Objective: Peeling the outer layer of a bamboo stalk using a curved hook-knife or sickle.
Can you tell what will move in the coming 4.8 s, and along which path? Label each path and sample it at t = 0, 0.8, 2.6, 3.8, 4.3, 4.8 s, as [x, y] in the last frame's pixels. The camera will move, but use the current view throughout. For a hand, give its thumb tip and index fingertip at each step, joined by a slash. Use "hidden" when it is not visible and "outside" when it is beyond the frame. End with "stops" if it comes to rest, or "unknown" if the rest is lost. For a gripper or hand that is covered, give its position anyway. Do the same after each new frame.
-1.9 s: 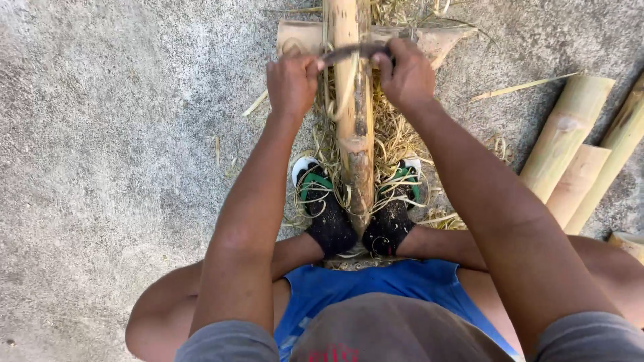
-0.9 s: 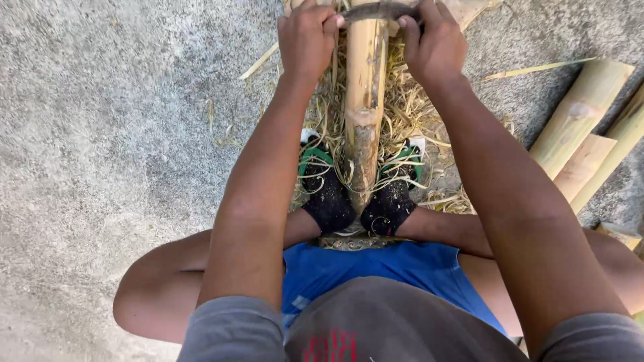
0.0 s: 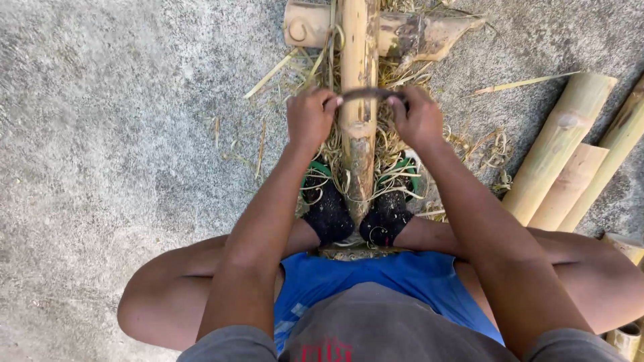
curved sickle knife: [372, 94] [367, 106] hidden [356, 29] outside outside
left hand: [340, 98]/[336, 99] [329, 108]/[330, 112] outside [319, 39]/[315, 39] unknown
right hand: [391, 96]/[399, 99] [388, 108]/[396, 114] outside [376, 33]/[380, 32] unknown

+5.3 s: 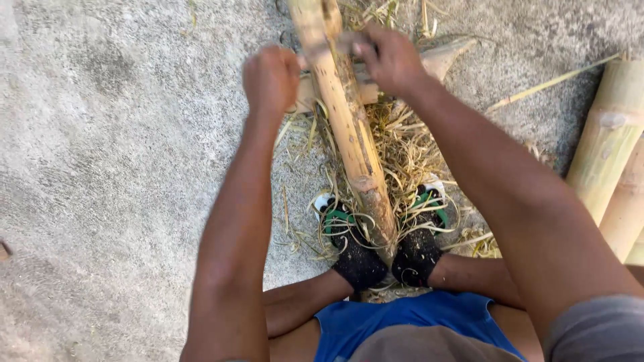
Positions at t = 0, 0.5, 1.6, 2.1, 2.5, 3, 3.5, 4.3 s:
curved sickle knife: [337, 46] [374, 200] [364, 108] [321, 11] [313, 9] [303, 6] [335, 81] [364, 186]
long bamboo stalk: [340, 93] [340, 93] [347, 73] [343, 93] stops
left hand: [292, 66]/[296, 73] [338, 213]/[339, 219] [379, 180]/[328, 153] [280, 32]/[280, 33] unknown
right hand: [355, 51]/[361, 51] [389, 201]/[398, 198] [400, 126]/[400, 121] [345, 7]/[349, 17] unknown

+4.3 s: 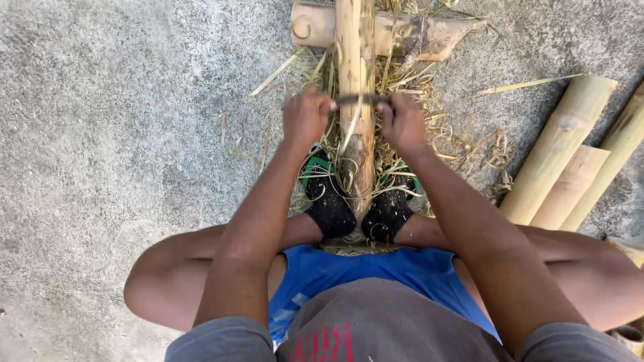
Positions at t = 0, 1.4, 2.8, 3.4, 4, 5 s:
curved sickle knife: [364, 100] outside [436, 69] outside hidden [373, 151]
long bamboo stalk: [355, 48] [355, 48] [361, 37] [371, 17] stops
right hand: [383, 102]/[387, 110] outside [442, 98]/[433, 112] outside outside [392, 154]/[397, 155]

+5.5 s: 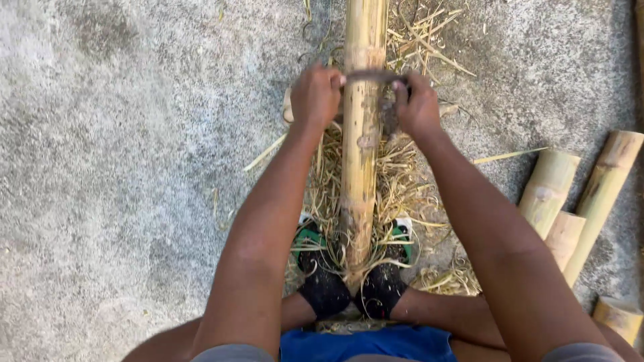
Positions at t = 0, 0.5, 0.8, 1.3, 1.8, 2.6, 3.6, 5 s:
curved sickle knife: [374, 75] [370, 64] [367, 57] [362, 191] [363, 142] hidden [360, 216] [419, 165]
long bamboo stalk: [362, 117] [362, 117] [362, 117] [362, 117] [362, 117] [362, 117] [362, 117] [347, 115]
left hand: [340, 79]/[337, 82] outside/[321, 4] [330, 57]/[330, 63] [329, 194]/[330, 195] [334, 147]/[332, 146] [316, 0]/[309, 8] [328, 217]/[329, 220] [366, 207]/[326, 186]

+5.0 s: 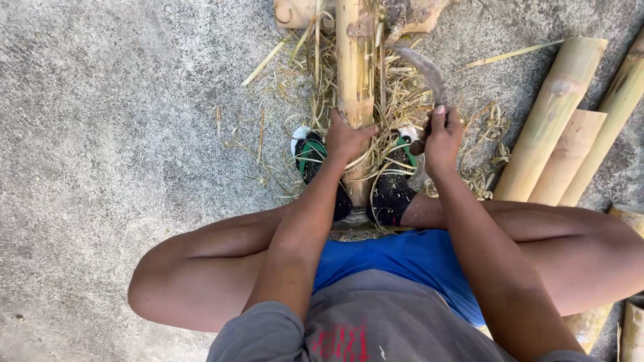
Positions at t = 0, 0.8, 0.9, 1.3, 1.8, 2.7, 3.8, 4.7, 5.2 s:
curved sickle knife: [433, 76] outside outside outside outside [367, 99] hidden [363, 94] outside
long bamboo stalk: [356, 30] outside stops
left hand: [375, 129]/[334, 111] outside outside outside outside [338, 105]/[340, 110] outside [330, 104]/[333, 107] outside
right hand: [438, 107]/[430, 118] outside outside outside outside [388, 108]/[392, 107] outside [379, 96]/[385, 99] outside/[383, 7]

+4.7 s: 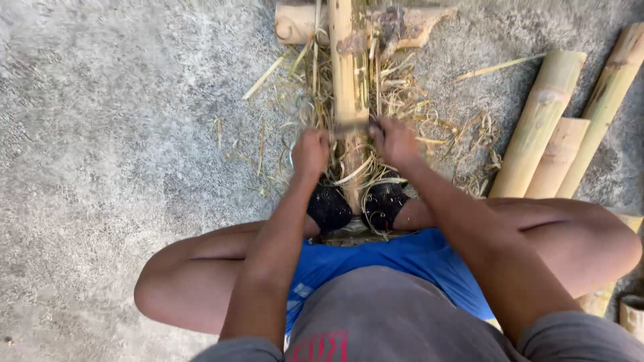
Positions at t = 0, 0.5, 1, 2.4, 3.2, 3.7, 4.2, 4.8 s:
curved sickle knife: [355, 127] [353, 33] [353, 83] [355, 117] [352, 84] outside outside [347, 12]
left hand: [324, 137]/[327, 139] [319, 38]/[318, 38] [323, 85]/[320, 88] [330, 116]/[327, 120] [324, 90]/[322, 91] outside outside [315, 24]/[312, 25]
right hand: [372, 129]/[377, 131] [369, 37]/[371, 46] [368, 87]/[376, 92] [372, 120]/[373, 120] [366, 88]/[370, 87] outside outside [367, 14]/[370, 24]

